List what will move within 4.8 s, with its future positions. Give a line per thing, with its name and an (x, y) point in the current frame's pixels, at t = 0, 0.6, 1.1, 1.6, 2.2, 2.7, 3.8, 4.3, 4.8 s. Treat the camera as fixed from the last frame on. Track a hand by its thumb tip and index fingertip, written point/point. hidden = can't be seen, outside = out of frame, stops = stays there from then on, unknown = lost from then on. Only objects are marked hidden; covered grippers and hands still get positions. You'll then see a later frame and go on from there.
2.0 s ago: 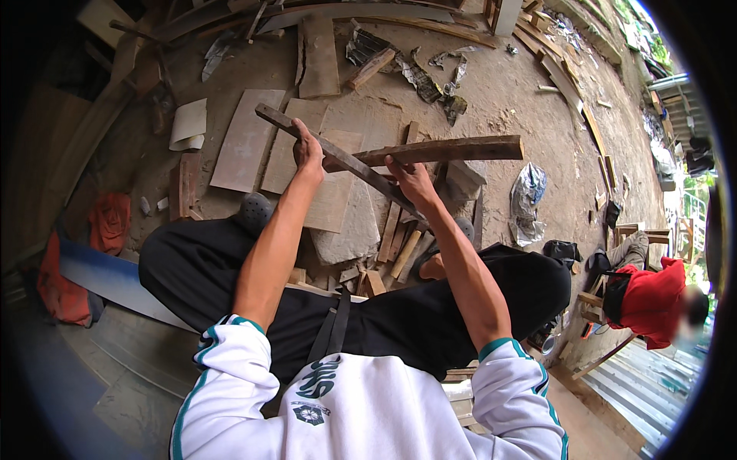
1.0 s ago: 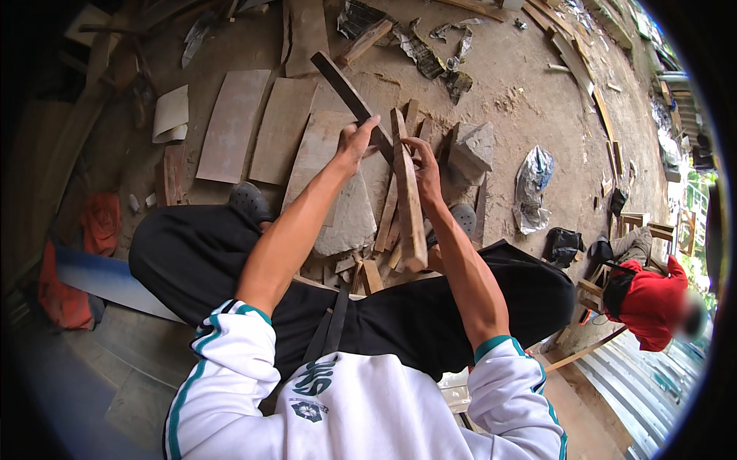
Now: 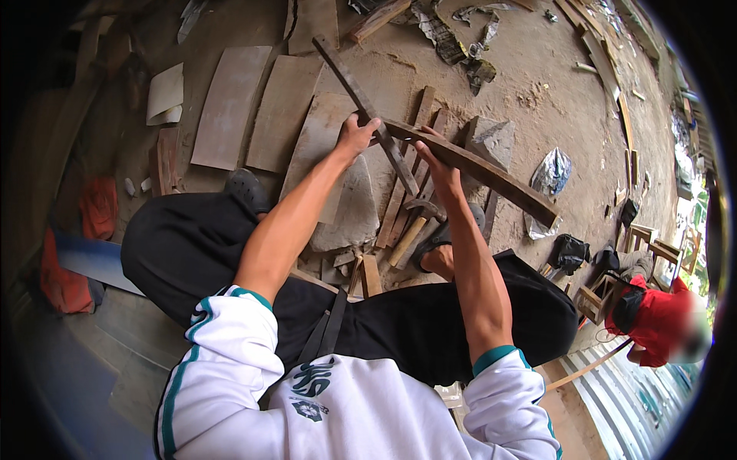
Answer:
thin dark wooden slat: (368, 113) (368, 106) (357, 100) (342, 93) (345, 91) (350, 104) (343, 109) stops
thick brown wooden beam: (470, 164) (457, 167) (458, 152) (449, 160) (450, 166) (454, 170) (431, 182) (437, 177) (440, 177)
left hand: (377, 119)/(373, 118) (381, 121)/(371, 118) (370, 114)/(362, 111) (355, 105)/(343, 101) (362, 121)/(351, 109) (369, 129)/(357, 119) (365, 136)/(352, 125) stops
right hand: (418, 143)/(424, 127) (395, 142)/(407, 124) (395, 129)/(401, 121) (388, 134)/(394, 124) (390, 138)/(397, 127) (394, 144)/(402, 130) (382, 149)/(390, 135) stops

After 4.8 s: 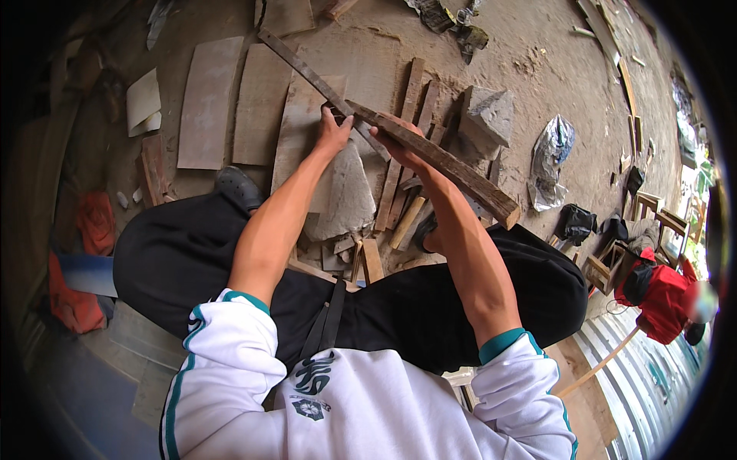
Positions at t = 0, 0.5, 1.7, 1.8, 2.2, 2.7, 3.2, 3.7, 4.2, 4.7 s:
thick brown wooden beam: (434, 155) (427, 161) (421, 106) (424, 102) (428, 116) (427, 128) (428, 122) (425, 123) (417, 127) (416, 145)
left hand: (351, 116)/(332, 106) (346, 117)/(333, 110) (355, 115)/(338, 114) (358, 116)/(342, 116) (361, 116)/(344, 110) stops
right hand: (373, 130)/(376, 116) (368, 130)/(374, 116) (357, 114)/(361, 113) (360, 111)/(364, 110) (358, 114)/(369, 113) (359, 114)/(366, 112) (356, 113)/(363, 109) (358, 116)/(361, 112) (357, 120)/(355, 115) (359, 126)/(364, 107)

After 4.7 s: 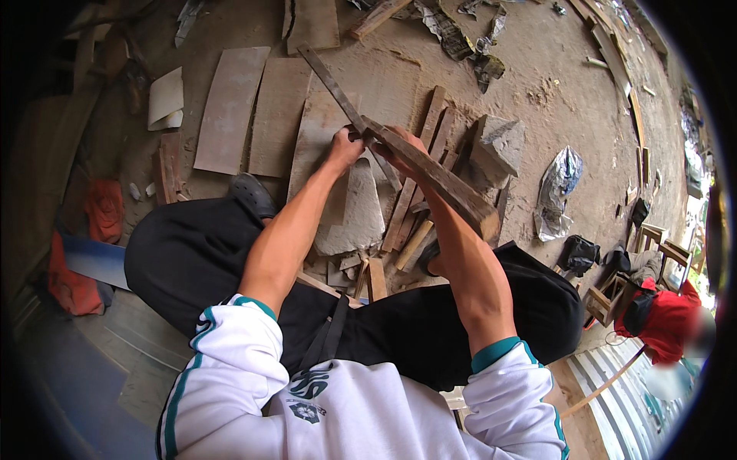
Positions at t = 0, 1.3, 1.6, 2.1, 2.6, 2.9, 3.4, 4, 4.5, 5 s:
thin dark wooden slat: (354, 117) (352, 103) (353, 111) (400, 125) (367, 131) (361, 132) (338, 149) (338, 146) stops
thick brown wooden beam: (430, 170) (493, 148) (505, 160) (521, 168) (490, 161) (494, 160) (476, 175) stops
light brown plywood panel: (319, 152) (319, 152) (319, 152) (282, 154) (339, 157) (359, 162) (349, 145) (359, 150) (359, 148) (341, 139)
left hand: (373, 133)/(366, 132) (380, 140)/(376, 144) (314, 154)/(283, 152) (273, 161)/(265, 172) (311, 142)/(290, 154) (331, 146)/(309, 158) (325, 134)/(303, 147) (332, 138)/(309, 151) (330, 137)/(308, 147) (310, 127)/(292, 145)
right hand: (377, 147)/(383, 129) (384, 144)/(391, 133) (392, 158)/(397, 154) (428, 180)/(433, 174) (408, 181)/(413, 168) (402, 185)/(408, 168) (389, 195)/(389, 177) (387, 195)/(391, 178) (387, 192)/(389, 176) (392, 191)/(392, 169)

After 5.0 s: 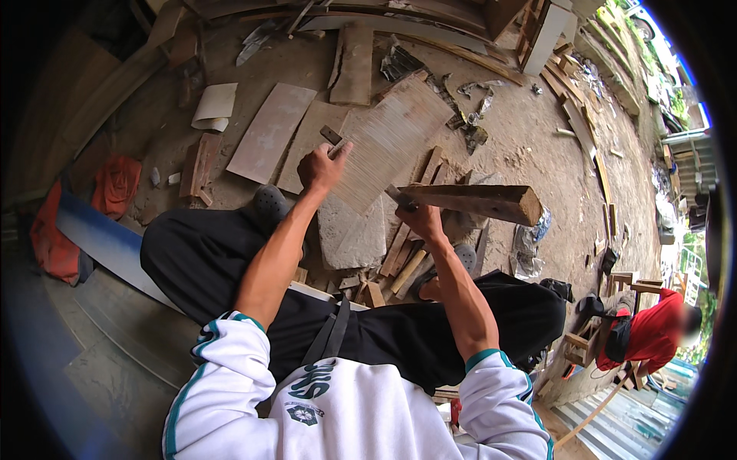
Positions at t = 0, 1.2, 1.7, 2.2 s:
left hand: (353, 146)/(331, 161) (355, 147)/(334, 147) (365, 155)/(343, 152) (365, 156)/(343, 153)

